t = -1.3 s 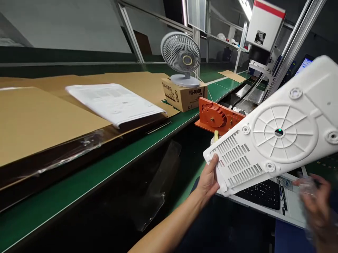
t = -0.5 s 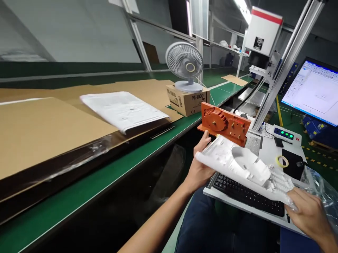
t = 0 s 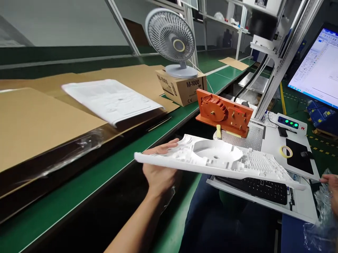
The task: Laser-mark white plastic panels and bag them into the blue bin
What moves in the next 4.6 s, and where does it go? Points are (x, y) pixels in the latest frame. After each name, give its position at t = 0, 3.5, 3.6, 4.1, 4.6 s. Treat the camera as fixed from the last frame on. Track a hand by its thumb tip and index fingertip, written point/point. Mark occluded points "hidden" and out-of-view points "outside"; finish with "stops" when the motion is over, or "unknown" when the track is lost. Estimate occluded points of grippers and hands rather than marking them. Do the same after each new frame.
white vented plastic panel: (222, 162) (217, 141) (217, 136) (221, 117) (224, 114)
clear plastic bag: (323, 218) (268, 163) (268, 166) (253, 166) (254, 163)
left hand: (188, 160)/(166, 154) (180, 129)/(168, 124) (182, 127)/(168, 122) (196, 107)/(185, 98) unknown
right hand: (323, 177)/(320, 175) (254, 148)/(255, 141) (254, 144)/(256, 138) (246, 126)/(250, 129) (248, 124)/(252, 127)

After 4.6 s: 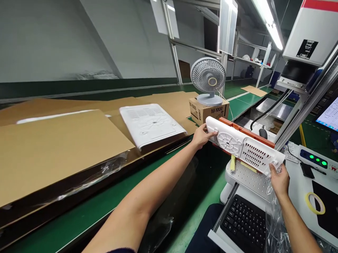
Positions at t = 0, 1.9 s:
clear plastic bag: (277, 221) outside
right hand: (270, 163)/(273, 164) (281, 174)/(284, 170)

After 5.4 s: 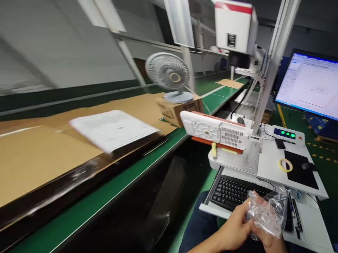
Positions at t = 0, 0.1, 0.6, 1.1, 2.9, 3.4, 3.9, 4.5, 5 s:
white vented plastic panel: (217, 132) (217, 132) (217, 132) (217, 132) (216, 132) (213, 134) (205, 172) (222, 202) (228, 197)
clear plastic bag: (268, 212) (268, 210) (259, 215) (244, 200) (240, 151) (237, 154) (262, 196) (299, 248) (298, 235)
left hand: (262, 222)/(266, 208) (258, 225)/(266, 210) (239, 217)/(243, 193) (237, 213)/(243, 198) (195, 125)/(187, 122) unknown
right hand: (252, 223)/(256, 200) (254, 213)/(256, 200) (256, 211)/(256, 204) (248, 201)/(248, 183) (240, 142)/(244, 141) (239, 147)/(243, 145) (263, 185)/(267, 178) (297, 229)/(299, 219) (295, 218)/(298, 208)

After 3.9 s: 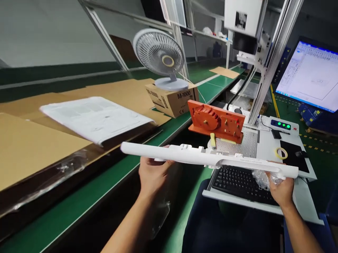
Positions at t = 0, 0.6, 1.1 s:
white vented plastic panel: (211, 158) (230, 184) (234, 180)
clear plastic bag: (265, 179) (297, 217) (296, 207)
left hand: (182, 154)/(164, 149) (206, 175)/(190, 168) (209, 174)/(194, 167)
right hand: (266, 169)/(269, 163) (296, 203)/(298, 195) (294, 195)/(297, 187)

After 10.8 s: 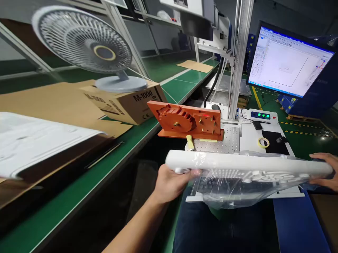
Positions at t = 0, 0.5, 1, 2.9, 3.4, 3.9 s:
white vented plastic panel: (248, 169) (237, 133) (221, 80) (235, 180) (240, 185) (239, 190)
clear plastic bag: (243, 188) (267, 186) (309, 183) hidden hidden hidden

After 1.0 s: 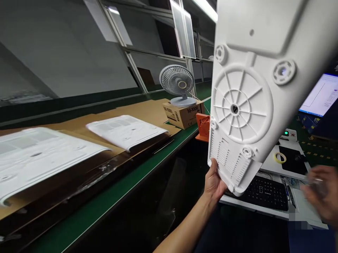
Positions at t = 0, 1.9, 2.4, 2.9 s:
white vented plastic panel: (248, 102) (250, 181) (254, 187) (254, 186)
left hand: (215, 158)/(224, 152) (197, 161)/(188, 163) (200, 164)/(193, 165) (199, 164)/(193, 164)

